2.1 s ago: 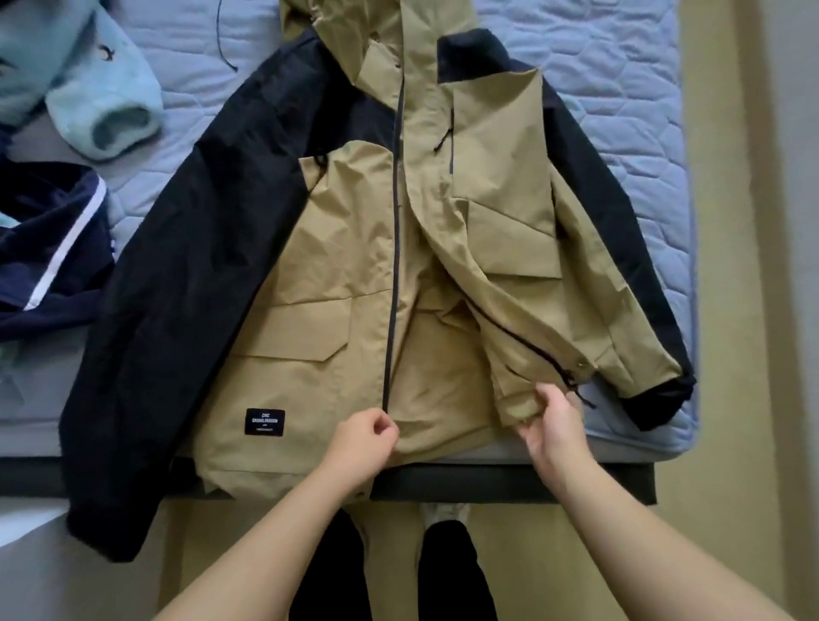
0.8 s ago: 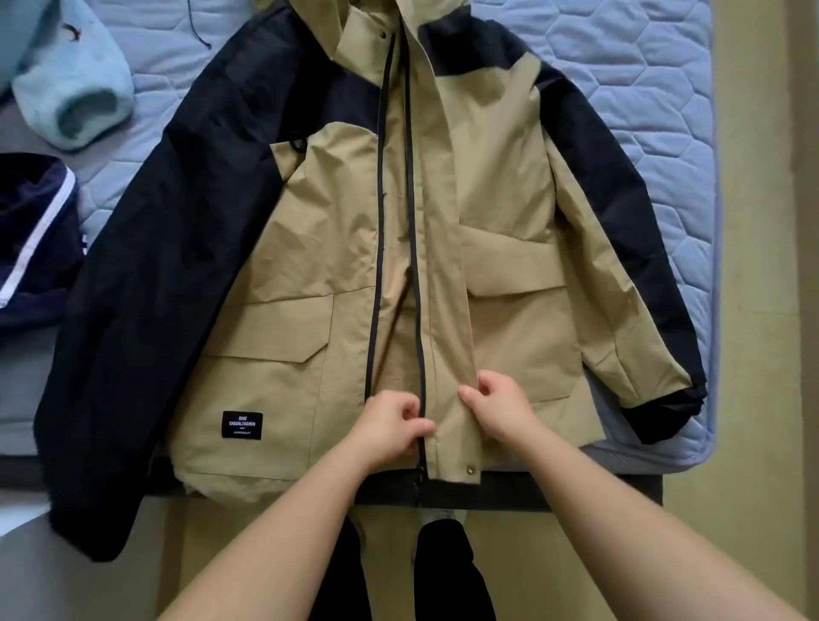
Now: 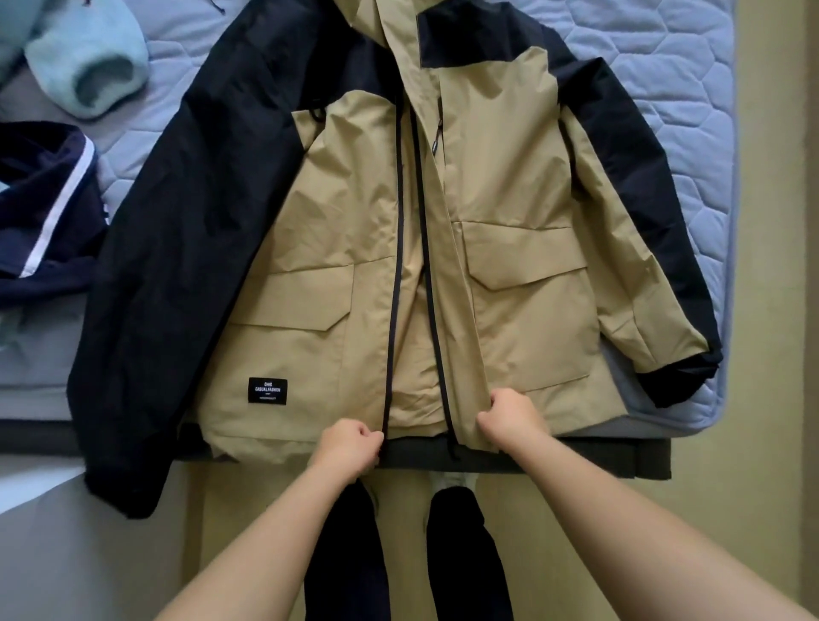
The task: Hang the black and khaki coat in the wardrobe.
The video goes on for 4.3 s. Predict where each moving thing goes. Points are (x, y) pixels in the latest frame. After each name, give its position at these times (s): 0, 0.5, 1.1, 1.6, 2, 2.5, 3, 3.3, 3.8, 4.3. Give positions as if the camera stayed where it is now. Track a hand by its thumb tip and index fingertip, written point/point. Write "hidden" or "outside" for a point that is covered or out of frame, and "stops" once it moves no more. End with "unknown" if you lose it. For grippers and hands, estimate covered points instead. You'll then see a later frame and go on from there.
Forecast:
black and khaki coat: (409, 224) (405, 237) (403, 241) (395, 242) (394, 241) (389, 241) (390, 238) (394, 237) (397, 239) (401, 243)
left hand: (376, 431)/(377, 448) (363, 454)/(350, 455) (360, 445)/(356, 448) (385, 448)/(395, 456) (391, 421)/(390, 473) (390, 398)/(395, 430) (407, 398)/(406, 409) (412, 412)/(409, 457) (404, 367)/(417, 417) (413, 364)/(412, 418)
right hand: (485, 410)/(483, 406) (467, 436)/(481, 444) (462, 431)/(477, 438) (446, 438)/(440, 428) (434, 444)/(430, 420) (439, 436)/(420, 399) (445, 417)/(442, 389) (438, 404)/(435, 384) (451, 409)/(445, 386) (450, 406)/(440, 377)

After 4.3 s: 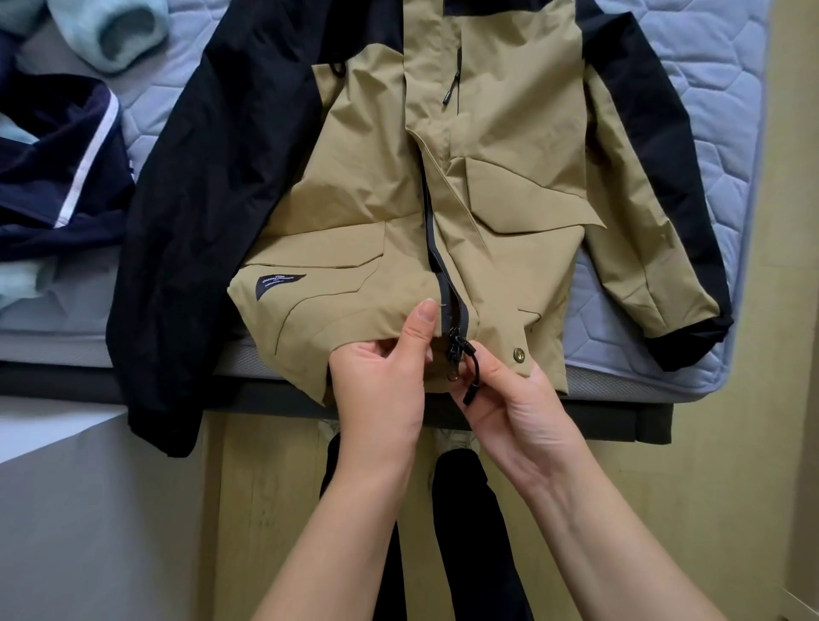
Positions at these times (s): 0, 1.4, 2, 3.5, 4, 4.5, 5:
black and khaki coat: (425, 186) (419, 192) (401, 164) (384, 161) (383, 153) (380, 141) (403, 151)
left hand: (433, 301)/(431, 349) (447, 344)/(419, 392) (434, 353)/(401, 395) (378, 377)/(402, 449) (392, 288)/(379, 301) (399, 324)/(362, 329) (422, 320)/(398, 319)
right hand: (465, 345)/(456, 321) (470, 361)/(464, 351) (468, 388)/(451, 376) (442, 235)/(443, 259) (419, 209)/(428, 229) (410, 203)/(414, 200) (460, 252)/(465, 255)

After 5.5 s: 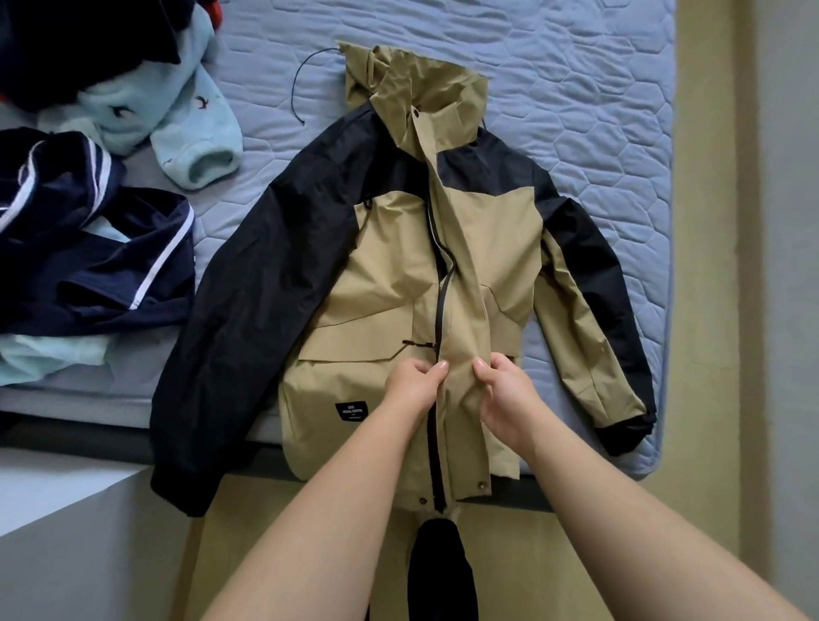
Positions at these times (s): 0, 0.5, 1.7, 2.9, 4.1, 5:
black and khaki coat: (426, 282) (419, 288) (409, 283) (400, 283) (429, 317) (415, 355)
left hand: (447, 359)/(441, 376) (438, 373)/(421, 383) (409, 346)/(400, 353) (413, 266)/(405, 269) (436, 210)/(452, 187) (327, 291)/(350, 286)
right hand: (471, 361)/(459, 358) (428, 352)/(426, 338) (436, 251)/(425, 261) (433, 185)/(421, 197) (451, 311)/(445, 313) (521, 230)/(532, 250)

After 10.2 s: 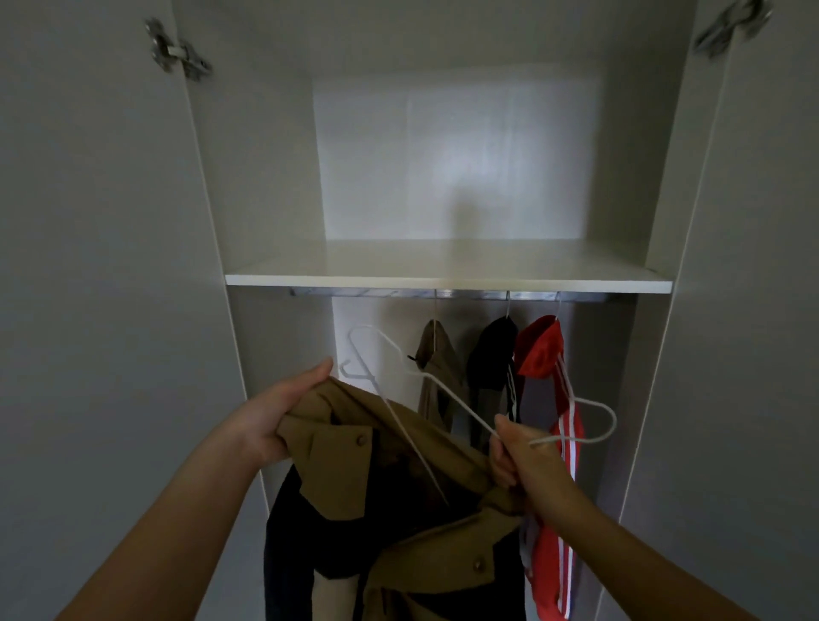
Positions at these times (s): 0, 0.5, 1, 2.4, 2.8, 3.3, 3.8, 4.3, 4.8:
black and khaki coat: (397, 525) (394, 532) (407, 523) (371, 410) (386, 384) (387, 392) (379, 399) (390, 405) (390, 404)
white wire hanger: (454, 429) (437, 486) (450, 449) (382, 357) (385, 315) (392, 329) stops
left hand: (335, 365)/(354, 389) (362, 392)/(315, 397) (326, 438)/(312, 427) (347, 357)/(341, 350) (350, 339)/(353, 342) (342, 358)/(342, 356) (349, 343)/(348, 345) stops
right hand: (495, 416)/(501, 462) (459, 472)/(474, 510) (456, 419)/(481, 447) (380, 353)/(376, 363) (382, 311)/(378, 322) (391, 327)/(398, 320) (384, 388)/(381, 377) (371, 389)/(376, 389) (378, 377)/(379, 388)

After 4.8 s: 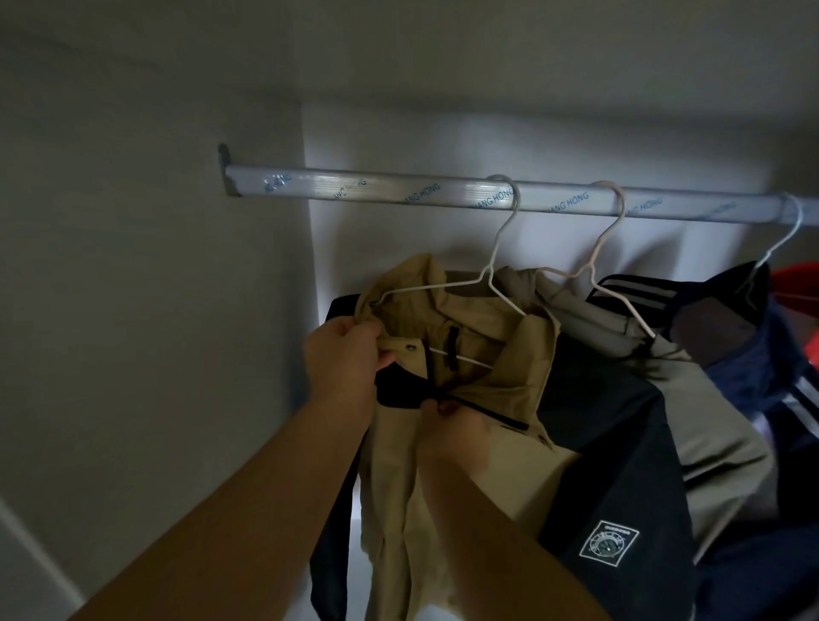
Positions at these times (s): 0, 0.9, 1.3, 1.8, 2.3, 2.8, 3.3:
black and khaki coat: (493, 467) (489, 484) (506, 469) (511, 463) (497, 447) (490, 449) (492, 437)
left hand: (375, 325)/(375, 331) (421, 447)/(419, 472) (400, 416)/(408, 420) (518, 333)/(504, 317) (477, 321)/(475, 322) (460, 309)/(456, 325) (467, 280)/(479, 285)
right hand: (443, 393)/(440, 411) (442, 325)/(426, 341) (484, 311)/(472, 329) (533, 372)/(528, 342) (494, 314)/(477, 285) (513, 321)/(500, 319) (509, 240)/(493, 240)

